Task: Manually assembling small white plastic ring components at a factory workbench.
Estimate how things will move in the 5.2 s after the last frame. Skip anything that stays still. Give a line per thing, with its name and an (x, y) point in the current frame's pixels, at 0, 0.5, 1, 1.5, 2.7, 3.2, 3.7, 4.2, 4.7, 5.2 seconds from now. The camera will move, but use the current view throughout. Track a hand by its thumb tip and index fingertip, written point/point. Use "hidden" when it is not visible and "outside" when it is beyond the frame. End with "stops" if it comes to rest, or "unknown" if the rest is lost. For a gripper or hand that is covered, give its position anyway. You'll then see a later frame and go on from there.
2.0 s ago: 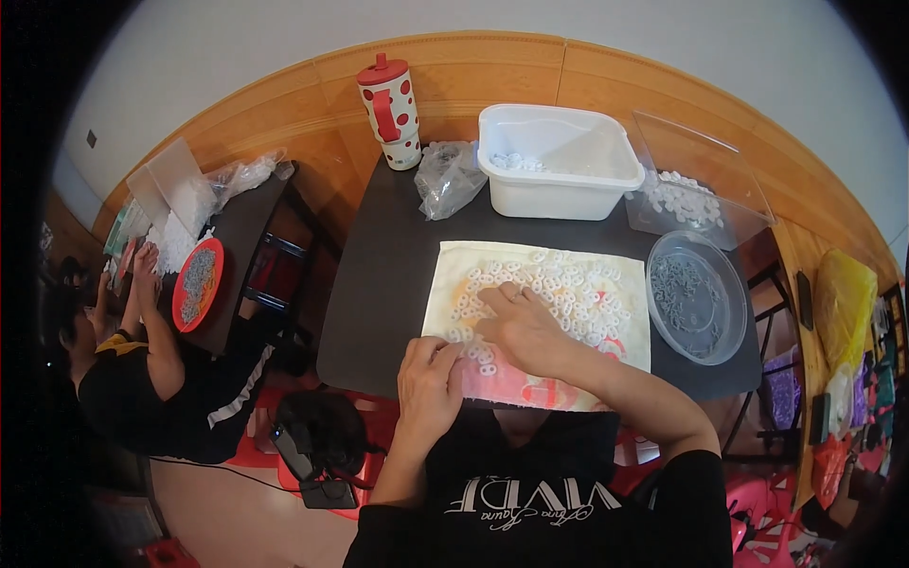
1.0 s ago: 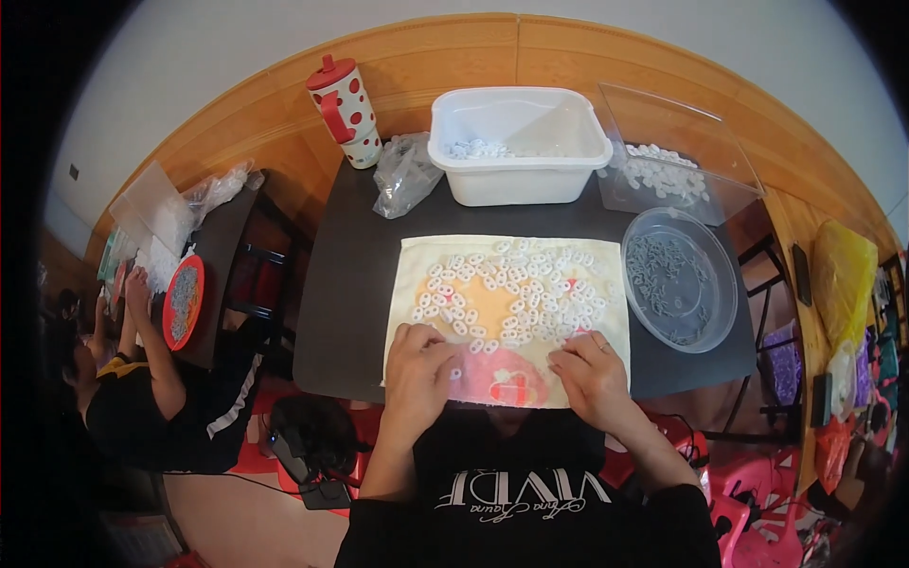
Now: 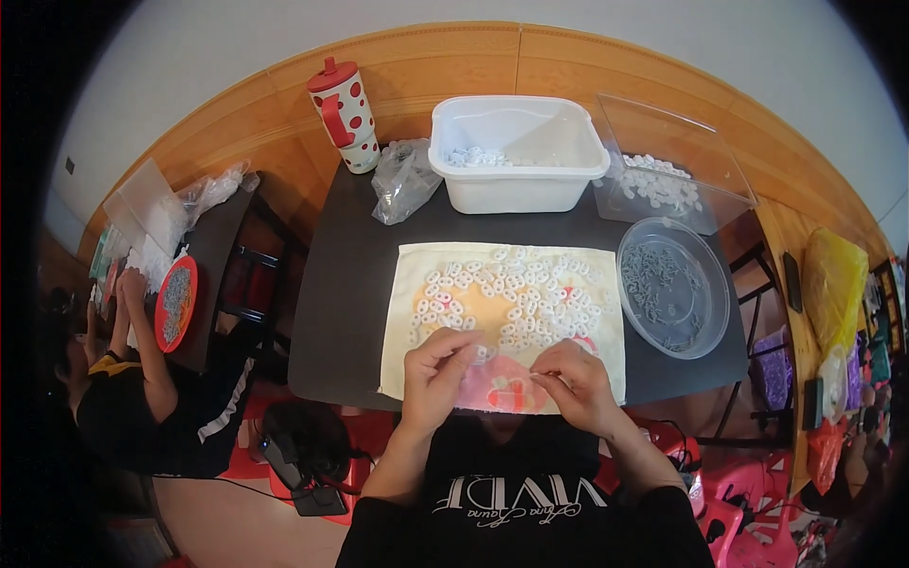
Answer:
white plastic ring base: (533, 373) (586, 343) (575, 357) hidden (557, 353) (539, 359) stops
left hand: (472, 354)/(479, 344) (503, 371)/(510, 356) (584, 328)/(587, 321) (651, 322)/(650, 317) (532, 373)/(533, 372) (527, 376)/(531, 374) (528, 376)/(529, 374) (527, 376)/(530, 375) (531, 371)/(538, 362) (532, 374)/(534, 369)
right hand: (541, 380)/(536, 377) (590, 351)/(588, 340) (578, 364)/(581, 352) (567, 367)/(563, 354) (564, 356)/(560, 346) (548, 363)/(540, 355) (547, 362)/(541, 355) (547, 365)/(542, 359) (548, 360)/(545, 352) (544, 366)/(542, 360)

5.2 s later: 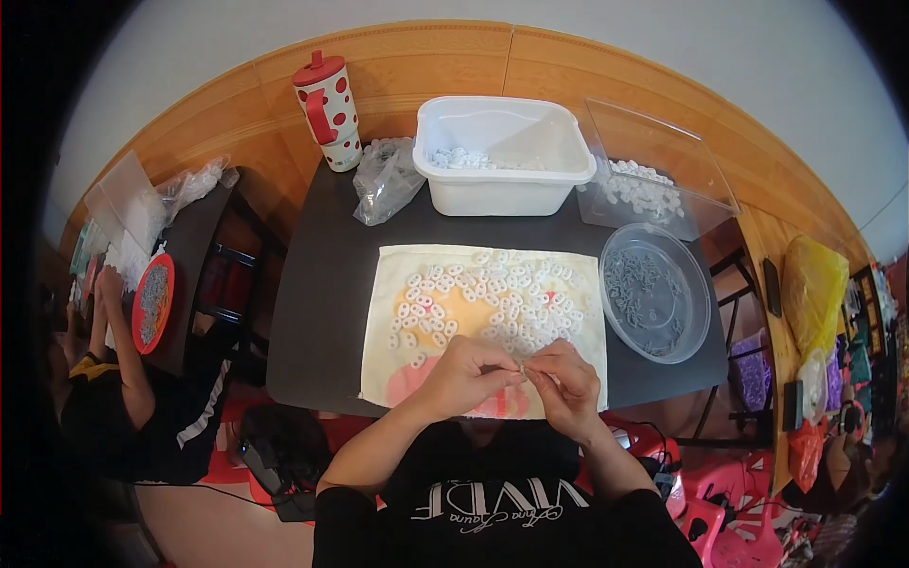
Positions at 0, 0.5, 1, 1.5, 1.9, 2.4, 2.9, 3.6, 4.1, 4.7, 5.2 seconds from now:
white plastic ring base: (521, 369) (522, 376) (512, 375) (500, 377) (510, 385) (513, 386) (500, 386) (495, 383) (503, 384) stops
white plastic ring cap: hidden hidden hidden hidden (533, 359) (513, 368) hidden hidden hidden hidden hidden
white plastic ring cap: hidden hidden hidden hidden hidden hidden hidden hidden (525, 367) (510, 371) (506, 378)
left hand: (515, 379)/(516, 374) (508, 375)/(519, 371) (499, 376)/(510, 369) (488, 379)/(496, 371) (497, 390)/(506, 367) (501, 388)/(509, 357) (489, 389)/(500, 368) (485, 386)/(494, 372) (489, 386)/(497, 358) (500, 393)/(507, 358) (499, 391)/(507, 360)
right hand: (527, 371)/(525, 366) (522, 399)/(515, 404) (563, 364)/(560, 357) (537, 382)/(537, 372) (540, 365)/(537, 356) (521, 369)/(517, 362) (541, 379)/(539, 375) (523, 382)/(531, 374) (529, 372)/(526, 364) (519, 372)/(512, 364) (516, 382)/(510, 374)

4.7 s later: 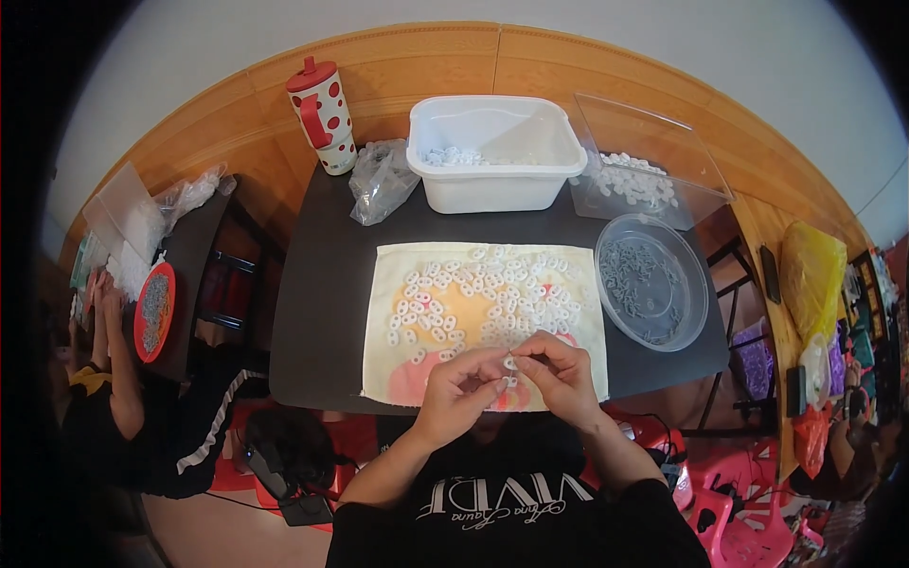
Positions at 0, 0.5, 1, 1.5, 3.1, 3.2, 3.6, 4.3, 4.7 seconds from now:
white plastic ring base: (511, 381) (509, 379) (507, 373) (506, 374) (549, 350) (563, 330) hidden hidden hidden
white plastic ring cap: (510, 364) (506, 371) (507, 372) (506, 372) (549, 349) (563, 328) hidden hidden hidden
left hand: (501, 385)/(506, 350) (499, 383)/(506, 352) (498, 379)/(506, 353) (496, 380)/(505, 362) (500, 386)/(507, 363) (499, 387)/(507, 365) (500, 388)/(508, 374) (495, 378)/(501, 364) (498, 371)/(502, 357)
right hand: (518, 364)/(511, 356) (516, 374)/(509, 366) (521, 375)/(514, 368) (523, 380)/(513, 373) (550, 354)/(551, 348) (571, 331)/(574, 325) (655, 197)/(655, 193) (560, 361)/(552, 336) (541, 357)/(534, 347)

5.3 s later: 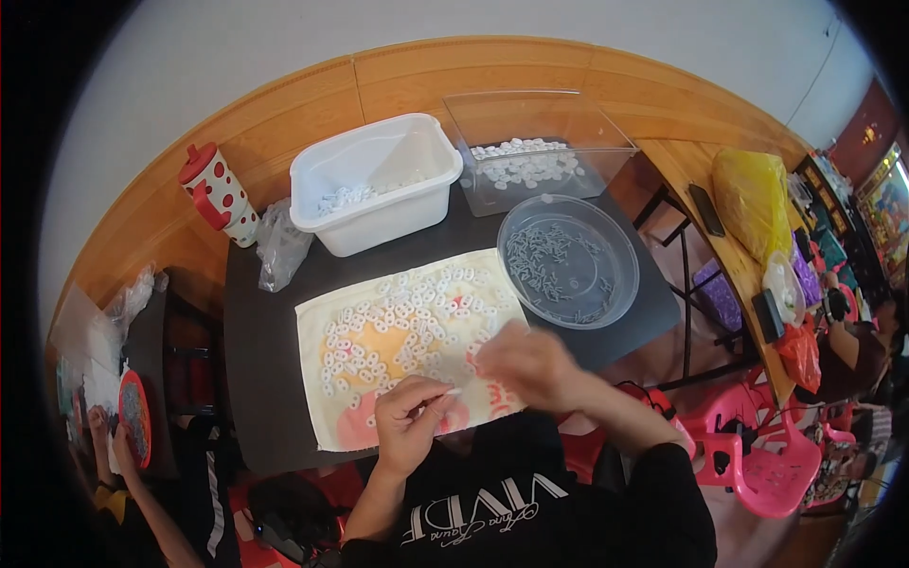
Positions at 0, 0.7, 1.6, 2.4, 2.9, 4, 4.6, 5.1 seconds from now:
small gray metal pin: hidden hidden (551, 278) (547, 276) (558, 278) (568, 279) (560, 287) (439, 374)
left hand: (448, 402)/(448, 387) (448, 407)/(455, 388) (465, 405)/(467, 388) (443, 403)/(445, 387) (412, 401)/(411, 388) (429, 392)/(432, 376) (416, 368)/(422, 355) (430, 385)/(425, 364)
right hand: (498, 368)/(494, 360) (598, 257)/(592, 249) (556, 277)/(558, 275) (555, 279)/(552, 273) (570, 283)/(564, 278) (575, 282)/(571, 277) (566, 288)/(565, 286) (445, 379)/(442, 373)

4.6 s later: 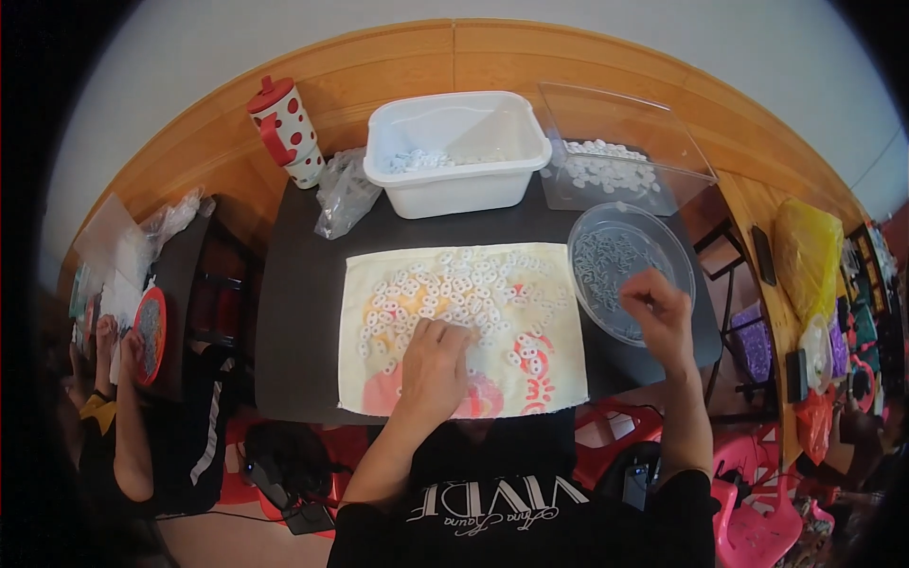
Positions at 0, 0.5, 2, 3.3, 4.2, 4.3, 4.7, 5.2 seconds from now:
small gray metal pin: (621, 297) (485, 358) (471, 360) hidden hidden hidden hidden hidden
white plastic ring base: hidden (474, 357) (470, 366) (457, 367) (477, 376) stops
left hand: (460, 346)/(469, 333) (472, 366)/(474, 344) (460, 366)/(463, 359) (449, 368)/(452, 348) (471, 377)/(473, 347) (471, 377)/(473, 347) stops
right hand: (626, 300)/(626, 298) (490, 363)/(489, 357) (483, 364)/(481, 359) (489, 367)/(484, 358) (490, 359)/(484, 351) (490, 360)/(485, 350) (486, 364)/(482, 359) (487, 371)/(481, 363)

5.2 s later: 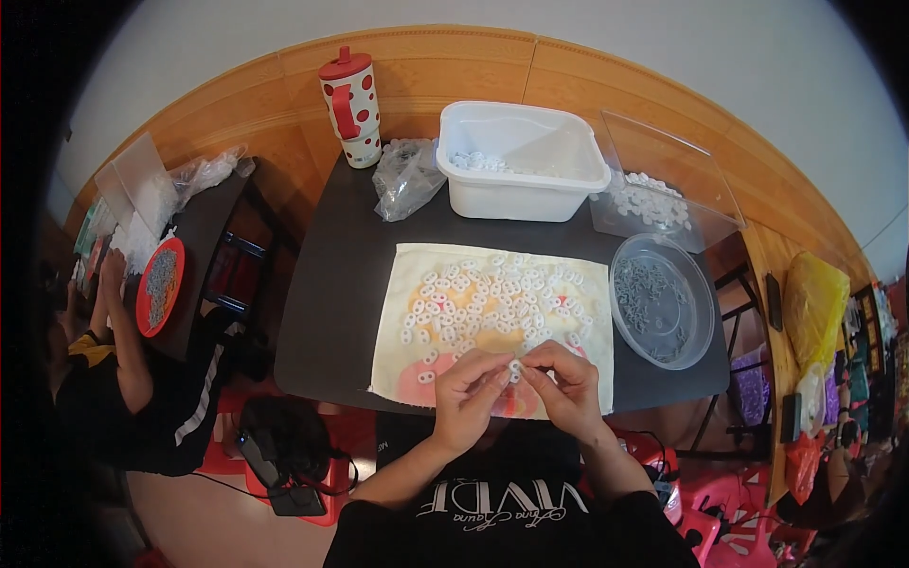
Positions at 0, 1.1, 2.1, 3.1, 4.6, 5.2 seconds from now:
white plastic ring base: (513, 378) (516, 371) (519, 356) (519, 350) (522, 350) hidden
white plastic ring cap: (516, 366) (519, 361) (520, 352) (519, 346) (522, 349) hidden
left hand: (506, 376)/(513, 354) (509, 373)/(515, 354) (513, 364)/(519, 358) (512, 359)/(518, 351) (491, 356)/(503, 335) (477, 355)/(482, 346)
right hand: (524, 373)/(521, 364) (527, 368)/(526, 360) (528, 356)/(528, 350) (527, 351)/(526, 344) (531, 352)/(530, 349) (571, 358)/(570, 352)

